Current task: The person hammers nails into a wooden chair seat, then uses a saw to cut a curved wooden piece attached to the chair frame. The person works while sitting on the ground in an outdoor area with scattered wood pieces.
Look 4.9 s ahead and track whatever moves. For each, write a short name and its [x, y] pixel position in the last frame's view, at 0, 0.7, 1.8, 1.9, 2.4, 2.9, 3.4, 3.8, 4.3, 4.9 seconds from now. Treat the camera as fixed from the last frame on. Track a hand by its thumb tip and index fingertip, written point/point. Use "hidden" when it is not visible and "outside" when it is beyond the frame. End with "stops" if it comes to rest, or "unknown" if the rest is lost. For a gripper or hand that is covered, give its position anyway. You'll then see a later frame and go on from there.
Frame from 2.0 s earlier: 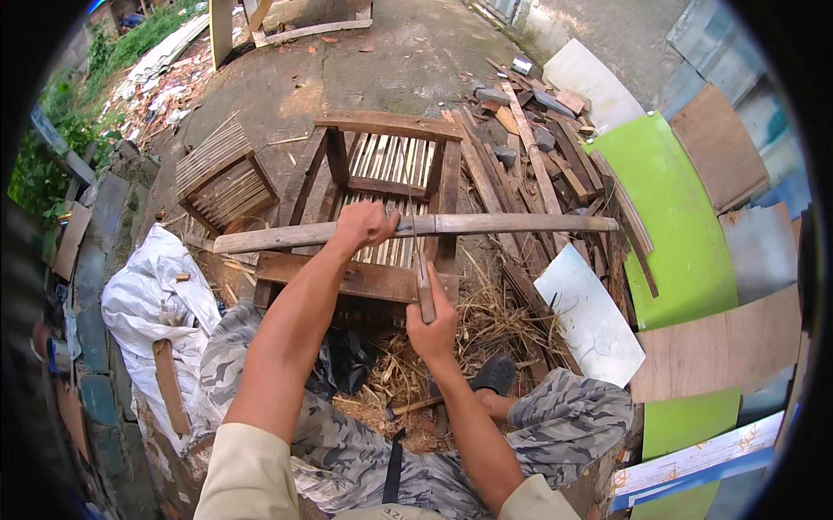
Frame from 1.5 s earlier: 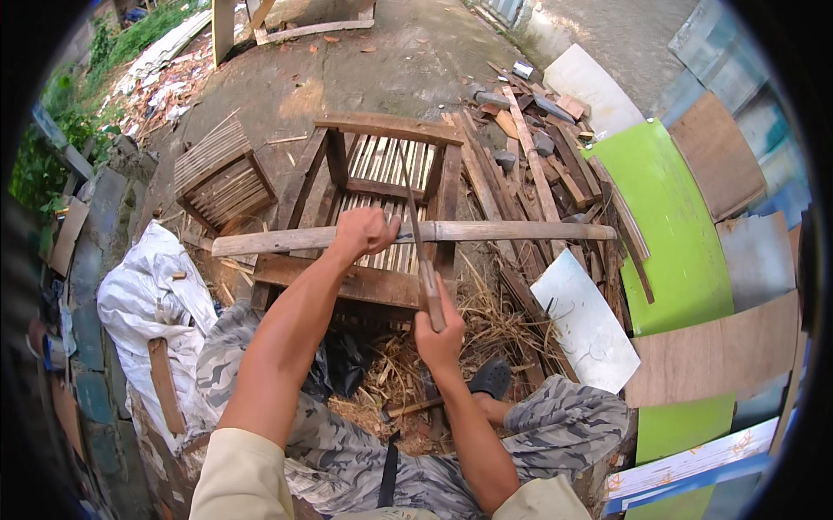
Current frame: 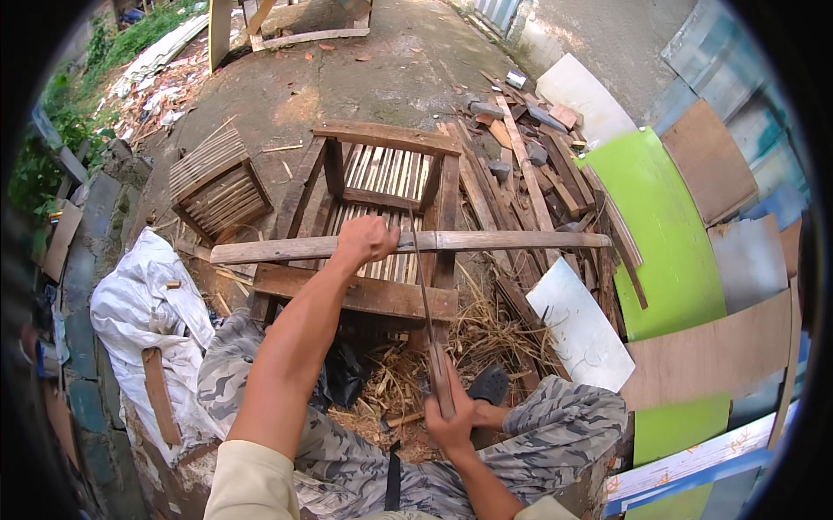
long curved wooden slat: [411, 242] [412, 243] [412, 240] [409, 242] [409, 242] [416, 251] [421, 259] [425, 264] [419, 289] [413, 277]
hand saw with wooden handle: [429, 322] [437, 314] [421, 261] [432, 307] [424, 304] [441, 332] [438, 340] [446, 346] [449, 348] [446, 328]
left hand: [397, 224]/[373, 240] [399, 228]/[377, 241] [399, 221]/[376, 234] [398, 224]/[374, 238] [396, 225]/[375, 243] [405, 247]/[376, 248] [409, 269]/[381, 247] [409, 272]/[377, 253] [410, 277]/[381, 277] [421, 280]/[376, 280]
right hand: [435, 393]/[447, 352] [448, 389]/[459, 346] [429, 335]/[443, 298] [439, 381]/[453, 339] [432, 376]/[448, 335] [450, 415]/[469, 377] [446, 420]/[457, 387] [465, 423]/[473, 392] [463, 426]/[475, 393] [458, 410]/[468, 378]

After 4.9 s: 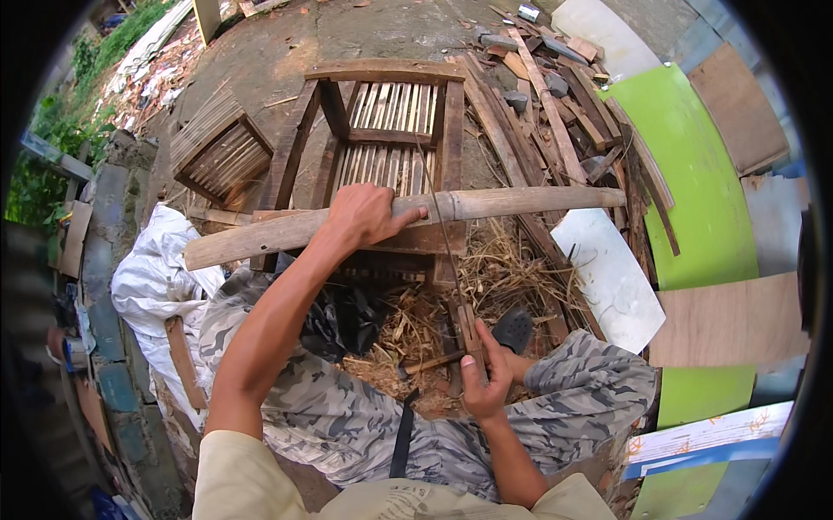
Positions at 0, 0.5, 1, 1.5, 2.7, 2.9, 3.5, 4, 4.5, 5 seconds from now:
long curved wooden slat: [414, 211] [423, 217] [428, 204] [416, 183] [420, 195] [421, 192] [415, 196] [417, 194] [416, 193] [413, 187]
hand saw with wooden handle: [452, 265] [440, 259] [448, 255] [457, 253] [443, 284] [434, 217] [435, 225] [434, 209] [429, 201] [426, 193]
left hand: [422, 213]/[375, 217] [412, 223]/[382, 203] [417, 212]/[385, 195] [413, 194]/[367, 196] [414, 193]/[367, 207] [414, 192]/[369, 205] [408, 181]/[377, 205] [410, 178]/[381, 201] [410, 172]/[381, 191] [405, 170]/[379, 187]
right hand: [467, 360]/[478, 323] [457, 353]/[466, 317] [462, 348]/[473, 310] [465, 349]/[477, 313] [461, 386]/[467, 355] [447, 285]/[452, 260] [451, 293]/[459, 263] [449, 276]/[459, 246] [443, 275]/[453, 247] [445, 254]/[454, 227]

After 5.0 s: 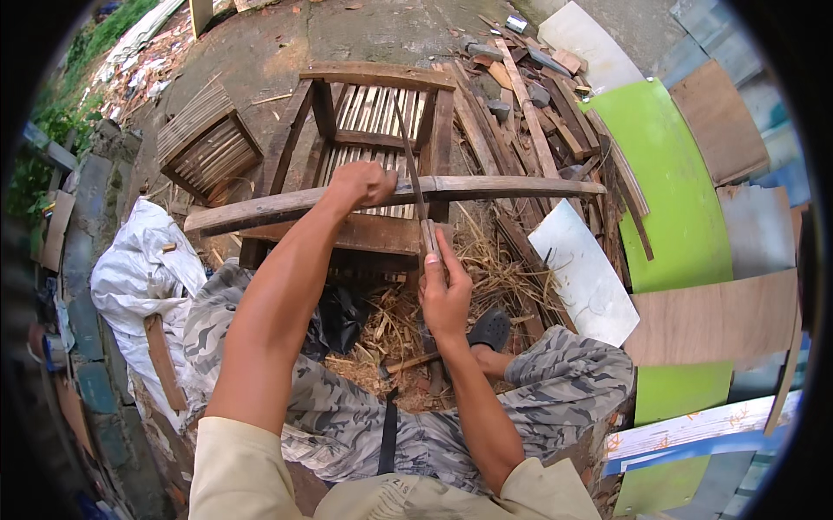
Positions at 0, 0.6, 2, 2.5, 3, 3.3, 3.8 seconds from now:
long curved wooden slat: [402, 190] [403, 196] [387, 179] [395, 187] [397, 192] [404, 204] [393, 170]
hand saw with wooden handle: [418, 195] [424, 212] [434, 241] [448, 272] [423, 193] [433, 234] [425, 198]
left hand: [396, 173]/[369, 188] [396, 173]/[370, 193] [366, 190]/[353, 190] [371, 194]/[358, 191] [372, 188]/[368, 193] [380, 198]/[373, 199] [369, 167]/[365, 162]
right hand: [434, 253]/[442, 228] [435, 270]/[441, 246] [453, 315]/[467, 276] [467, 355]/[480, 317] [440, 266]/[450, 228] [442, 310]/[454, 269] [441, 276]/[451, 240]

